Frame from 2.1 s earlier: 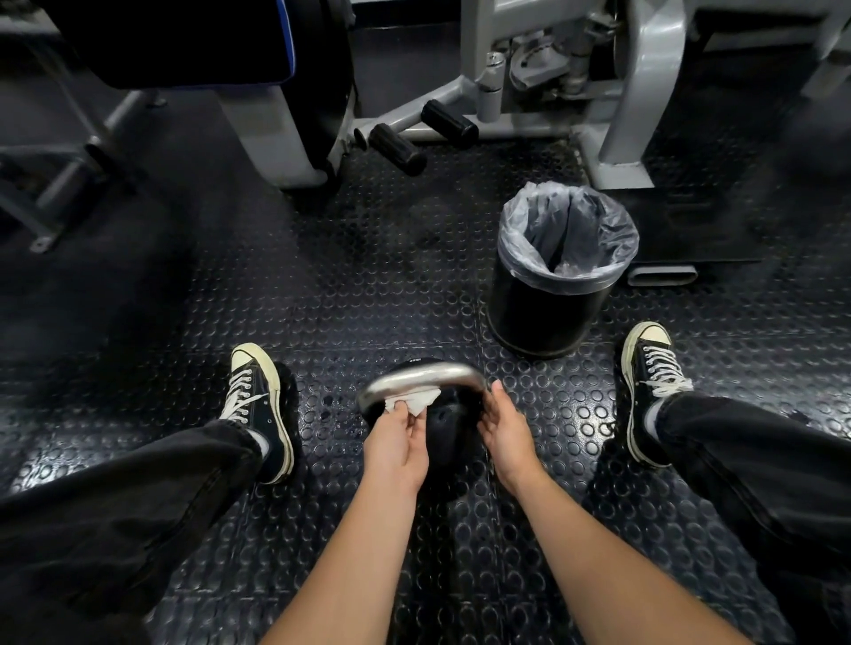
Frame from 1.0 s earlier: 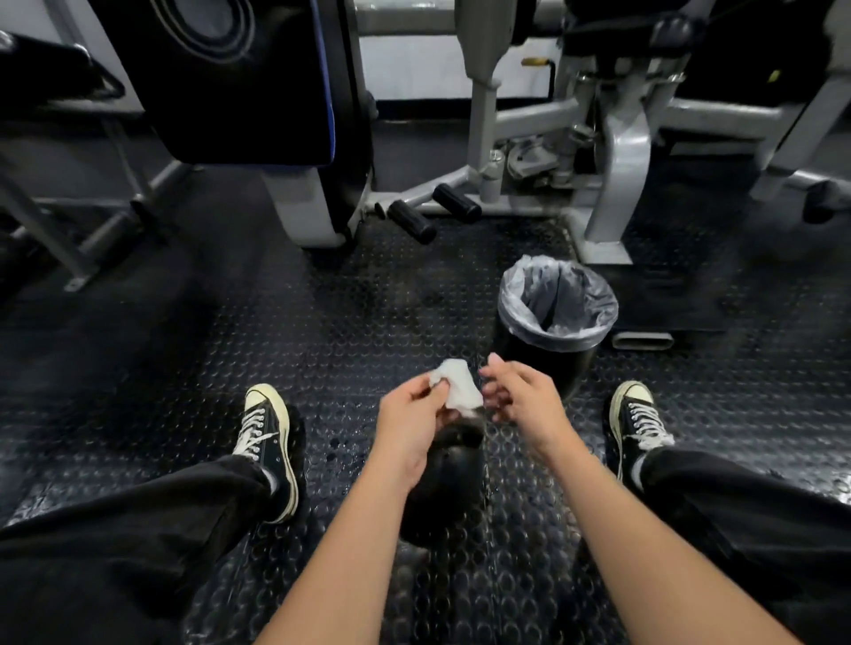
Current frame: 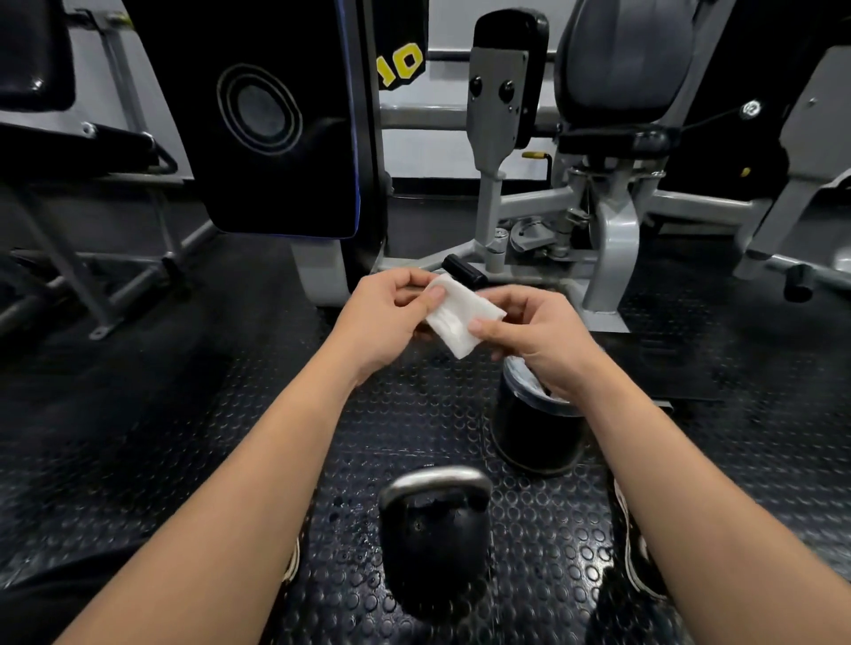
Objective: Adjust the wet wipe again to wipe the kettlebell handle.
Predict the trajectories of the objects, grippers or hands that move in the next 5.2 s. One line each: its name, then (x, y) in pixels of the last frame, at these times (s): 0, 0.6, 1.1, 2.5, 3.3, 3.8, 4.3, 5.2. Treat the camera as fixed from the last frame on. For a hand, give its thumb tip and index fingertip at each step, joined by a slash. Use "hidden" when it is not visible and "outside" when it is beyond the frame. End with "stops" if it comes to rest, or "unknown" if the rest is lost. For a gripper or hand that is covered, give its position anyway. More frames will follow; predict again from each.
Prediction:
white wet wipe: (460, 315) (446, 327) (458, 350) (448, 458) (448, 461) (462, 460) (450, 462) (448, 466)
left hand: (439, 289)/(444, 288) (445, 321)/(445, 320) (441, 325)/(442, 335) (359, 461)/(367, 485) (363, 459)/(376, 487) stops
right hand: (468, 328)/(470, 299) (462, 351)/(465, 311) (465, 348)/(467, 352) (462, 456)/(452, 471) (467, 453)/(448, 469) (482, 454)/(464, 468) (470, 457)/(448, 465) (483, 488)/(447, 470)

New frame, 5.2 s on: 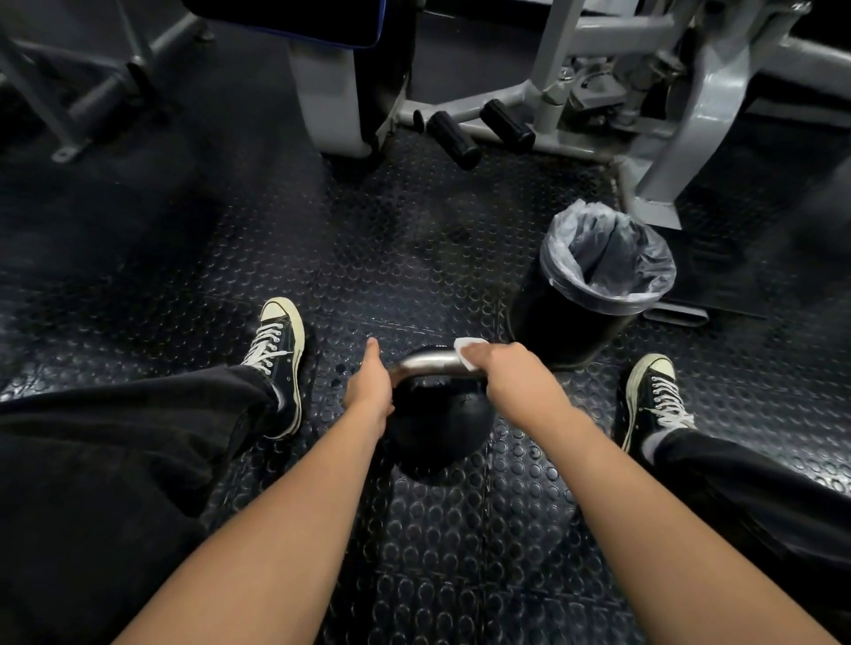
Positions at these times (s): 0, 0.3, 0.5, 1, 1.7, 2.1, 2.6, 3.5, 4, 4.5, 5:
white wet wipe: (469, 351) (470, 351) (480, 357) (488, 356) (486, 360) (492, 366) (468, 372) (482, 377) (451, 379) (472, 376) (456, 380)
right hand: (507, 379)/(468, 355) (502, 381)/(465, 351) (506, 384)/(471, 339) (509, 385)/(481, 333) (506, 388)/(478, 336) (508, 411)/(482, 349) (485, 434)/(458, 369) (480, 386)/(507, 366) (437, 398)/(472, 370) (463, 391)/(497, 365) (441, 404)/(472, 372)

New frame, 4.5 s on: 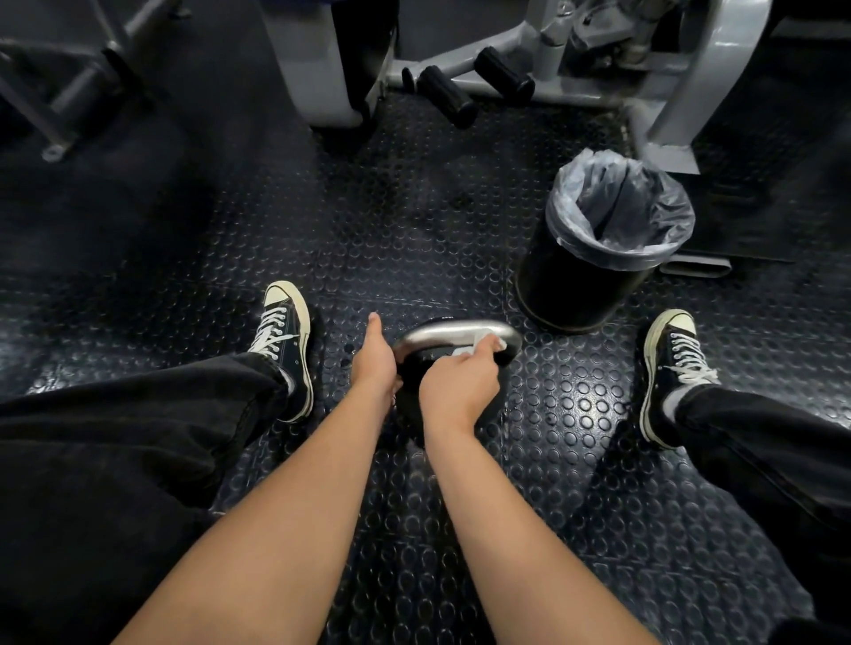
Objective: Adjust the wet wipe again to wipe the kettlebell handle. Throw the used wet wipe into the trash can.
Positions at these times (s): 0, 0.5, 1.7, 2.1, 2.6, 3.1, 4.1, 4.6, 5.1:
white wet wipe: (479, 346) (463, 351) (487, 355) (492, 353) (479, 356) (490, 358) (482, 358) (539, 332) (624, 166)
left hand: (375, 308)/(397, 338) (375, 307)/(398, 342) (374, 311)/(390, 337) (375, 311)/(393, 338) (377, 310)/(391, 335) (373, 309)/(393, 342) (377, 309)/(392, 339) (386, 286)/(396, 330) (594, 181)/(592, 172)
right hand: (471, 362)/(504, 332) (449, 377)/(479, 341) (474, 364)/(479, 341) (477, 361)/(481, 349) (467, 365)/(469, 345) (480, 368)/(481, 349) (473, 366)/(472, 348) (538, 354)/(538, 321) (646, 124)/(625, 128)

